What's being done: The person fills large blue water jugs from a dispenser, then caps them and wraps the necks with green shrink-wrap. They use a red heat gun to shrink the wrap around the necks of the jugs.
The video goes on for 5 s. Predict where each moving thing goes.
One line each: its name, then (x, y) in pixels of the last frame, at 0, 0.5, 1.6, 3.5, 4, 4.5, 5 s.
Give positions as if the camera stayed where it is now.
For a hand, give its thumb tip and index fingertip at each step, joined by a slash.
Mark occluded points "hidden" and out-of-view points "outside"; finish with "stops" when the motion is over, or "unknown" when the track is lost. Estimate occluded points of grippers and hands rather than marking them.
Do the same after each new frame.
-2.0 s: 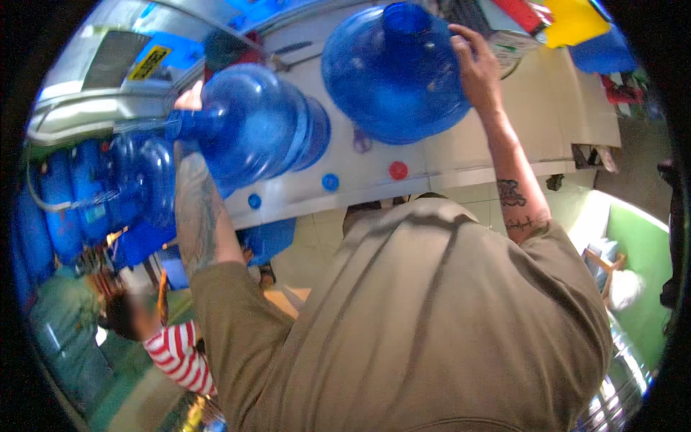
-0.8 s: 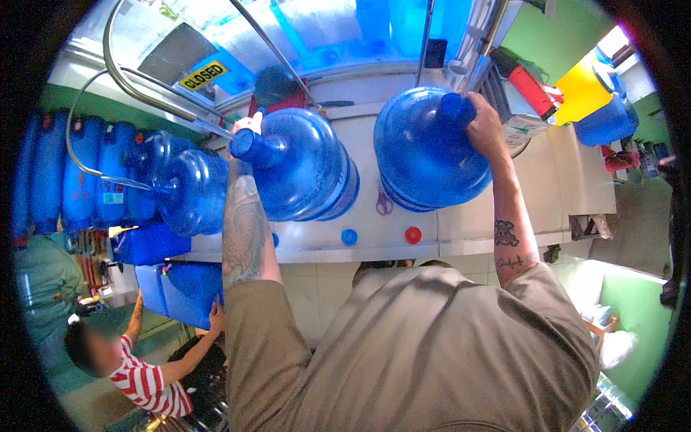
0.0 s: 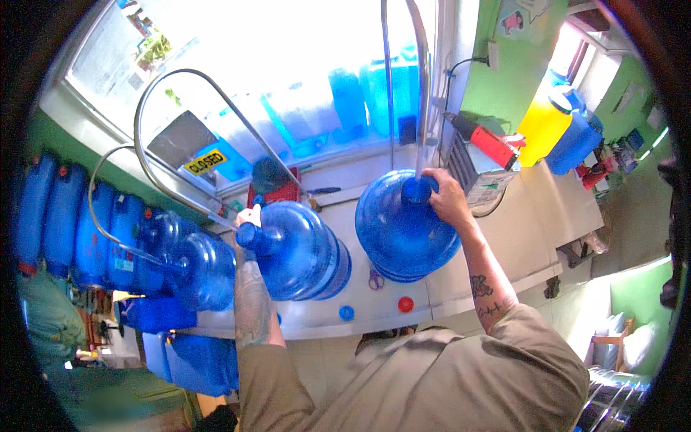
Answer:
left hand: (257, 205)/(255, 216) (256, 207)/(254, 216) (256, 207)/(252, 214) (247, 206)/(252, 208) (266, 197)/(266, 203) stops

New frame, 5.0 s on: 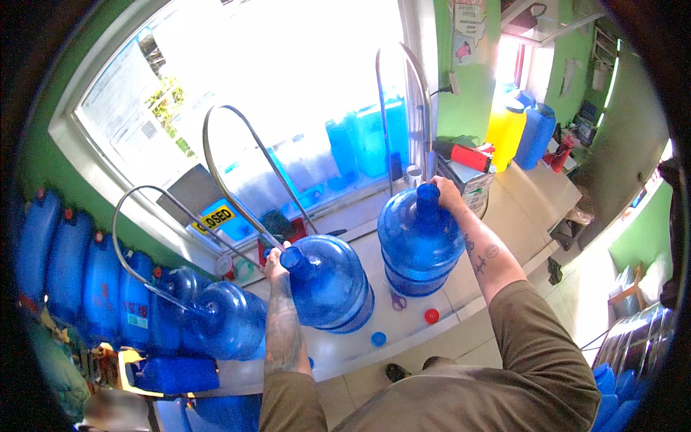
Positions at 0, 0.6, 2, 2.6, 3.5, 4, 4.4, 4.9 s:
left hand: (286, 242)/(283, 252) (285, 243)/(282, 252) (282, 251)/(274, 245) (277, 261)/(269, 252) (275, 257)/(267, 243) (281, 252)/(278, 239) (286, 251)/(287, 238) (293, 239)/(287, 251)
right hand: (428, 189)/(430, 187) (423, 186)/(428, 187) (419, 185)/(423, 182) (423, 190)/(420, 187) (418, 194)/(412, 185) (403, 185)/(408, 186) (398, 186)/(406, 188) (402, 191)/(411, 193)

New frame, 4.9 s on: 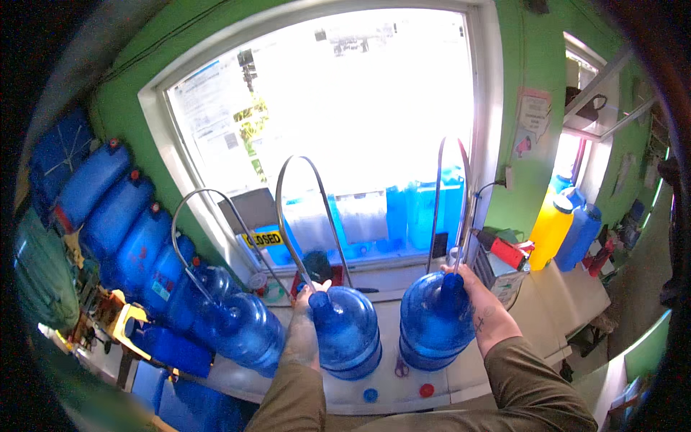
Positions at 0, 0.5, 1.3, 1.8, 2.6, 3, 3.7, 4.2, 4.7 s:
left hand: (328, 282)/(319, 291) (331, 281)/(325, 293) (324, 281)/(312, 290) (321, 284)/(313, 293) (334, 284)/(327, 294) (333, 284)/(328, 293) (333, 282)/(327, 290) (332, 282)/(329, 286) (330, 290)/(334, 283)

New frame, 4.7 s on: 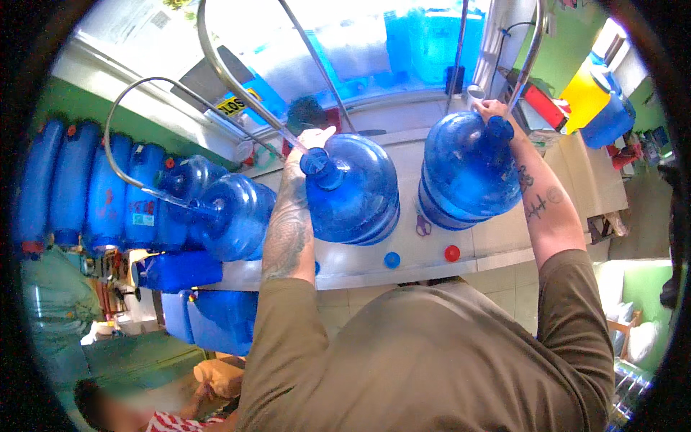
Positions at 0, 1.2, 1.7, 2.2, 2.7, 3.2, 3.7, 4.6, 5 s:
left hand: (328, 141)/(331, 131) (320, 140)/(326, 129) (308, 134)/(308, 131) (314, 159)/(313, 150) (318, 156)/(318, 151) (309, 162)/(297, 155) (316, 146)/(309, 142) (323, 182)/(307, 181) (324, 181)/(308, 179)
right hand: (473, 104)/(478, 111) (469, 103)/(477, 109) (529, 114)/(516, 115) (362, 138)/(367, 138) (375, 151)/(380, 149) (421, 173)/(416, 167) (517, 264)/(515, 266) (456, 121)/(454, 122) (472, 141)/(470, 141)

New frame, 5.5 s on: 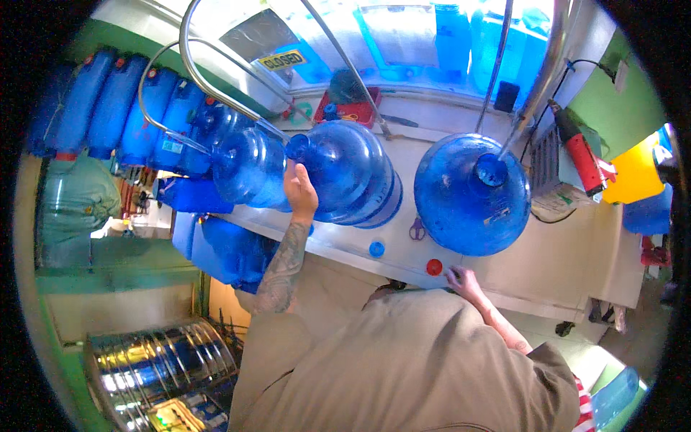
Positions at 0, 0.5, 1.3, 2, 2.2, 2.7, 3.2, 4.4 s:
left hand: (297, 166)/(298, 156) (306, 165)/(310, 152) (309, 170)/(311, 155) (311, 165)/(311, 151) (296, 144)/(302, 136) (311, 125)/(317, 118) (288, 140)/(315, 135) (290, 145)/(312, 140)
right hand: (447, 270)/(447, 270) (384, 109)/(393, 110) (380, 121)/(369, 125) (373, 120)/(376, 121) (398, 118)/(409, 108) (419, 170)/(426, 161) (417, 170)/(425, 161) (402, 142)/(412, 145)

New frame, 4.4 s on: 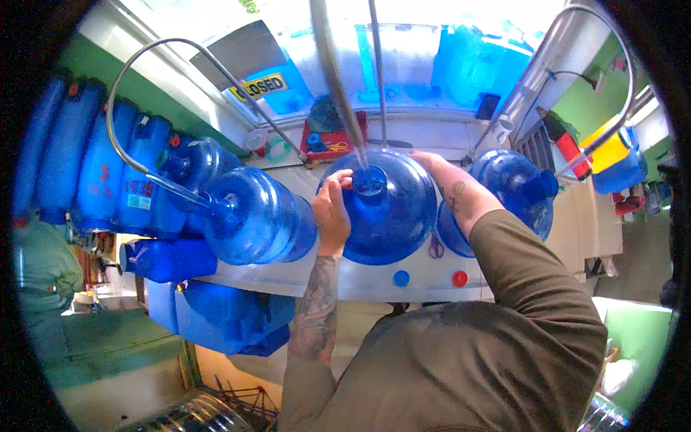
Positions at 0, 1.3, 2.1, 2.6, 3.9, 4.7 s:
left hand: (333, 180)/(348, 173) (315, 180)/(333, 174) (306, 200)/(305, 191) (312, 195)/(309, 192) (326, 171)/(315, 162) (335, 178)/(327, 172)
right hand: (401, 164)/(409, 166) (398, 137)/(400, 137) (492, 170)/(486, 168) (504, 184)/(499, 181) (517, 326)/(520, 320) (462, 294)/(469, 275)

